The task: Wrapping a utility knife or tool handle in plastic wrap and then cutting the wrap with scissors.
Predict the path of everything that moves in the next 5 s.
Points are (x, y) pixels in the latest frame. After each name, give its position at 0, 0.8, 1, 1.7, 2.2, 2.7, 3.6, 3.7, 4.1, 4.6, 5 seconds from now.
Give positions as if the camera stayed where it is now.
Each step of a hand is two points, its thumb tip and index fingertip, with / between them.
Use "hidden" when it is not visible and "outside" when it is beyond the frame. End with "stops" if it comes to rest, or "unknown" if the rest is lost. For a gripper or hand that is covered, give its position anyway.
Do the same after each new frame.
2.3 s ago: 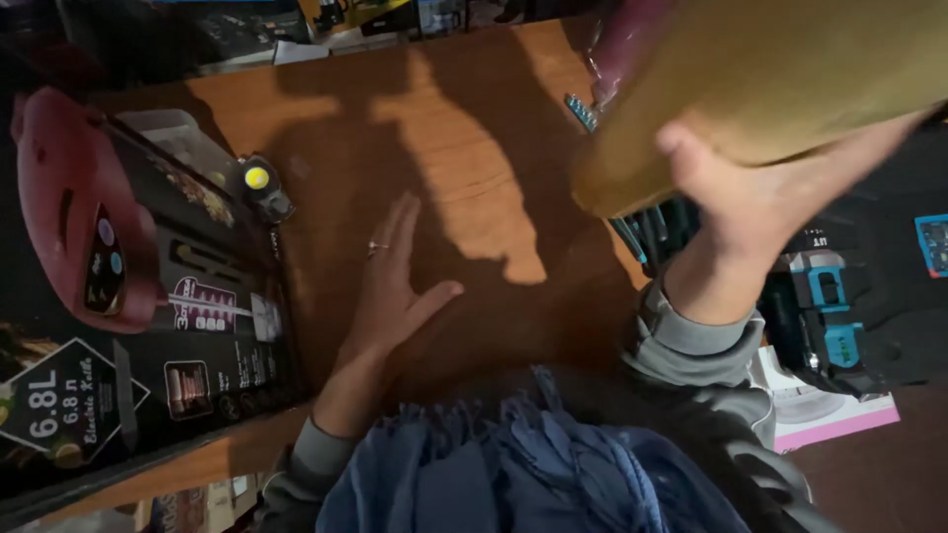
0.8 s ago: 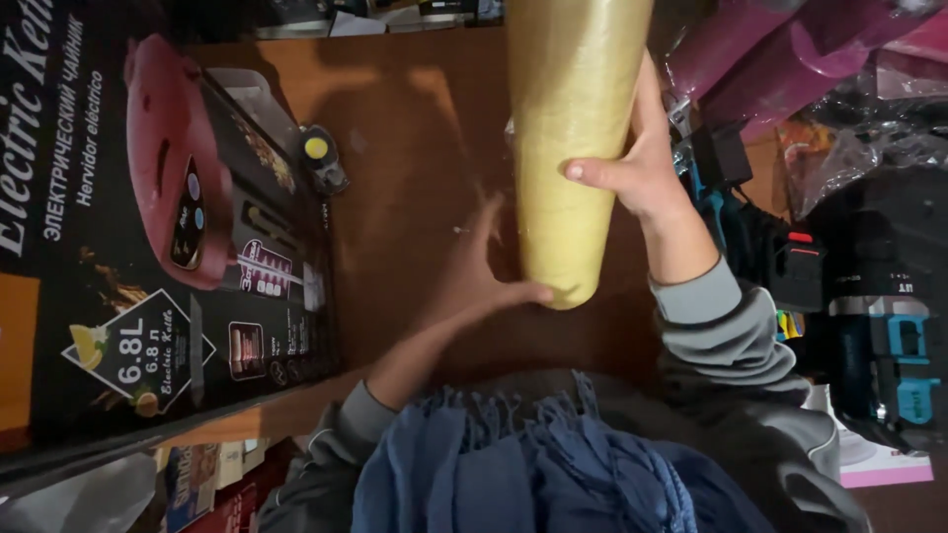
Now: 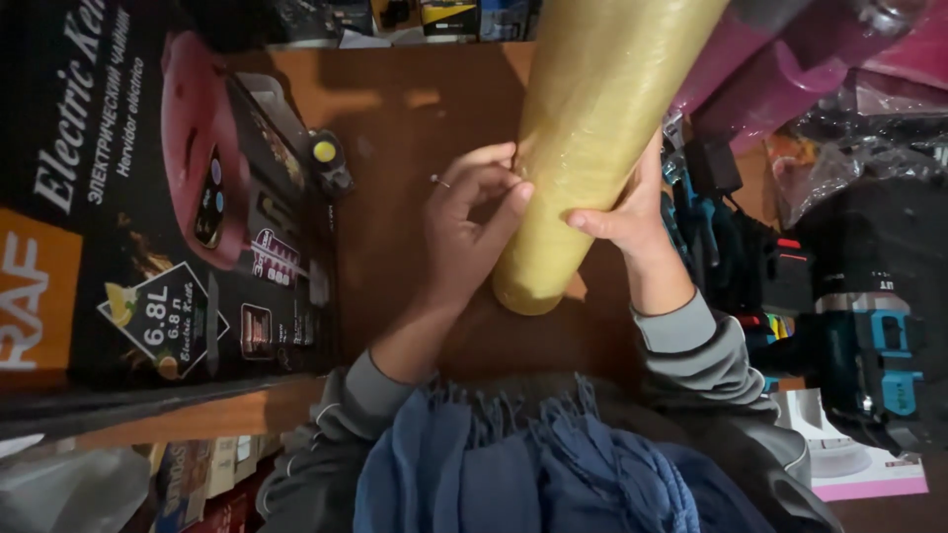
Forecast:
yellowish plastic wrap roll: (600, 118) (594, 109) (581, 123) (566, 135) (569, 137) (576, 122) (558, 105) (559, 101) (556, 102) (562, 115) (576, 129)
left hand: (524, 190)/(517, 176) (505, 192)/(500, 188) (518, 217)/(497, 191) (496, 225)/(484, 214) (490, 242)/(485, 235) (490, 246)/(488, 240) (494, 251)/(492, 243) (495, 252)/(493, 244) (497, 252)/(494, 246) (521, 277)/(462, 196) (537, 259)/(482, 188)
right hand: (572, 217)/(628, 87) (542, 221)/(661, 99) (536, 218)/(642, 99) (534, 223)/(611, 108) (537, 226)/(591, 127) (564, 197)/(702, 74) (578, 177)/(560, 151) (594, 156)/(560, 123) (592, 142)/(557, 118) (571, 124)/(634, 11) (627, 135)/(676, 66)

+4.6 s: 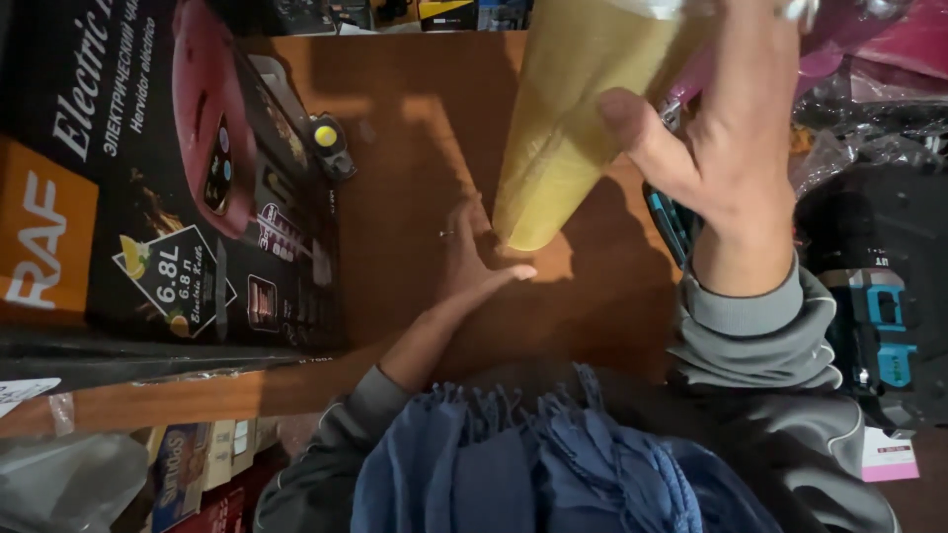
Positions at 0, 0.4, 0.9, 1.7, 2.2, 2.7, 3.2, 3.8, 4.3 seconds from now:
yellowish plastic wrap roll: (585, 96) (589, 120) (585, 136) (500, 170) (500, 172) (499, 177) (499, 181) (500, 167) (511, 188)
left hand: (531, 270)/(473, 191) (547, 254)/(492, 183) (449, 208)/(427, 144) (424, 209)/(412, 153) (471, 229)/(467, 226) (467, 235)/(469, 232) (464, 240)/(468, 233) (466, 261)/(472, 251) (465, 331)/(482, 315)
right hand: (594, 106)/outside (648, 116)/(698, 46) (718, 157)/(726, 147) (619, 201)/(642, 168) (554, 225)/(555, 185) (569, 224)/(560, 212) (578, 228)/(567, 217) (596, 251)/(579, 237) (601, 314)/(582, 296)

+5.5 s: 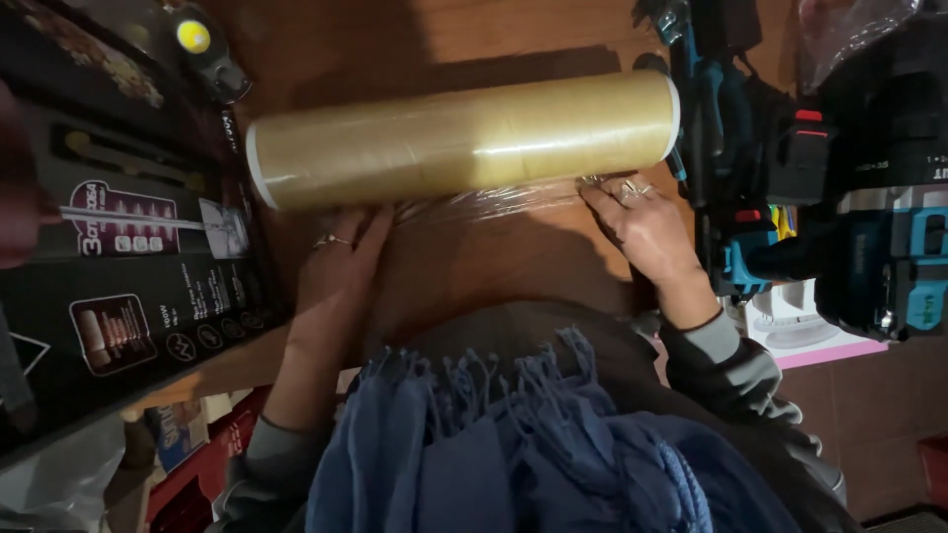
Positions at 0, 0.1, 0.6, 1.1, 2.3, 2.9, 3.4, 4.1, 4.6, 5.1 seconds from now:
yellowish plastic wrap roll: (465, 141) (467, 137) (460, 91) (454, 79) (464, 65) (454, 52) (444, 82) (444, 82) (444, 82) (455, 38)
left hand: (363, 256)/(388, 206) (367, 252)/(391, 199) (364, 270)/(377, 245) (377, 272)/(378, 243) (468, 236)/(422, 155) (372, 257)/(371, 235) (376, 179)/(363, 170) (348, 126)/(350, 147) (353, 202)/(357, 192) (360, 224)/(371, 213)
right hand: (606, 212)/(585, 184) (605, 214)/(583, 186) (615, 224)/(595, 198) (616, 236)/(611, 211) (522, 221)/(510, 141) (578, 242)/(573, 217) (607, 201)/(597, 188) (396, 257)/(386, 238) (446, 305)/(442, 293) (591, 177)/(580, 150)

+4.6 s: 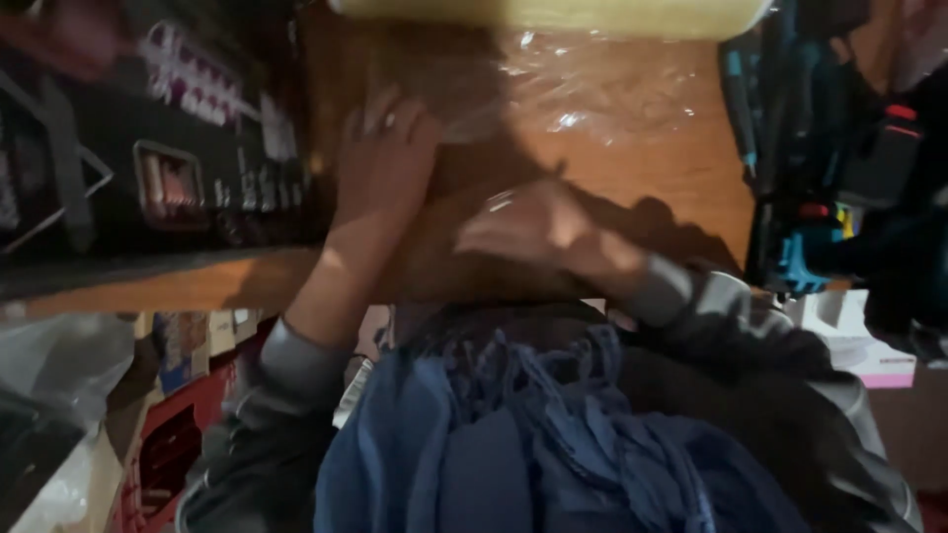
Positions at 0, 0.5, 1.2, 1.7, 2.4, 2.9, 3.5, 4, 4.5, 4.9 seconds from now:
yellowish plastic wrap roll: (548, 12) outside outside outside outside stops
black and teal utility knife: (739, 107) (739, 107) (739, 107) (739, 107) (739, 107) (739, 107) (754, 82) (786, 100) (545, 122) (537, 138)
left hand: (419, 142)/(425, 131) (419, 168)/(433, 159) (464, 205)/(465, 164) (533, 154)/(531, 84) (495, 159)/(451, 80) (513, 177)/(471, 92) (516, 181)/(492, 113) (509, 180)/(485, 117) (509, 163)/(496, 101) (509, 155)/(515, 126)
right hand: (489, 266)/(486, 254) (664, 152)/(659, 120) (679, 170)/(677, 135) (610, 124)/(596, 81) (611, 159)/(646, 69) (726, 112)/(768, 75) (736, 106)/(773, 96) (764, 115)/(807, 106) (579, 156)/(569, 121) (567, 164)/(561, 133)

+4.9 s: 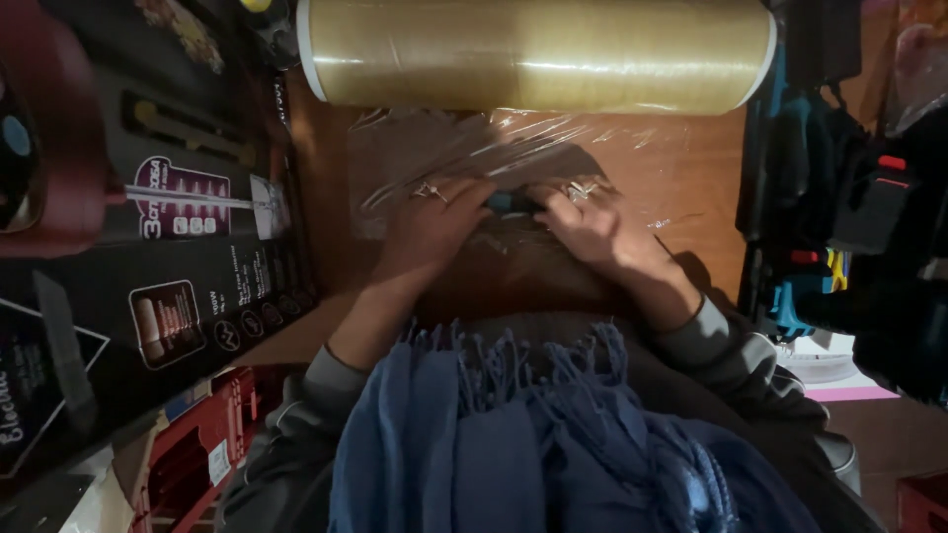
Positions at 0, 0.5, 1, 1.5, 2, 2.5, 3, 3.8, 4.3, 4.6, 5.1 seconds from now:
left hand: (484, 213)/(489, 186) (470, 190)/(466, 169) (468, 187)/(463, 165) (447, 263)/(456, 244) (452, 245)/(454, 234) (467, 209)/(465, 201) (463, 214)/(466, 197) (462, 194)/(460, 174) (465, 175)/(454, 176) stops
right hand: (542, 218)/(535, 189) (554, 208)/(556, 171) (549, 211)/(548, 168) (587, 265)/(570, 242) (575, 246)/(574, 238) (590, 213)/(588, 200) (583, 208)/(592, 197) (592, 196)/(600, 183) (590, 176)/(599, 166) (587, 173)/(600, 157) (618, 173)/(624, 147)

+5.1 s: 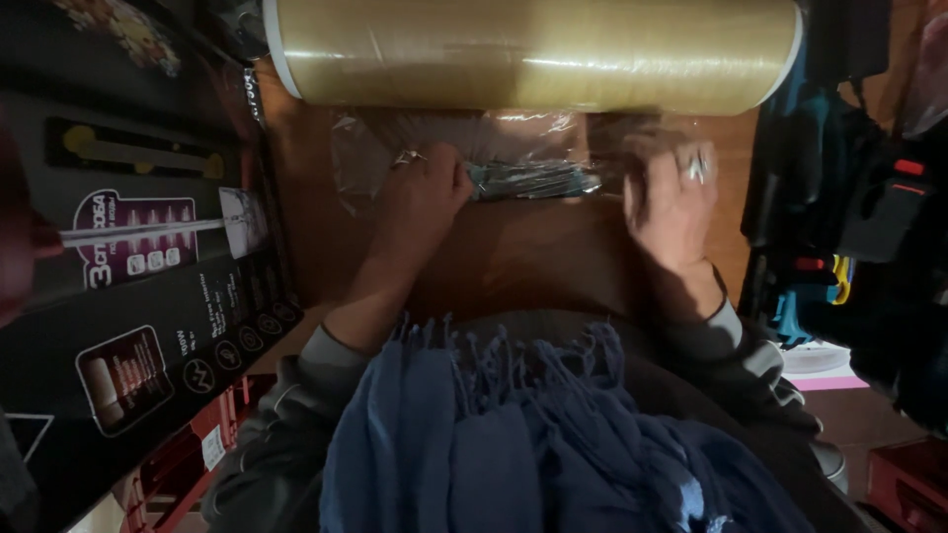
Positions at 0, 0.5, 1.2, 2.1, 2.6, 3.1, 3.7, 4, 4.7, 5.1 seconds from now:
left hand: (463, 170)/(451, 168) (464, 168)/(454, 168) (464, 165)/(452, 163) (415, 213)/(396, 190) (376, 194)/(372, 195) (420, 206)/(414, 187) (491, 215)/(500, 168) stops
right hand: (625, 168)/(633, 141) (531, 238)/(504, 210) (518, 211)/(499, 164) (516, 219)/(504, 168) (514, 219)/(501, 171) (515, 223)/(501, 173) (519, 238)/(526, 169) (542, 239)/(570, 167) (614, 238)/(689, 161) (545, 275)/(587, 180)

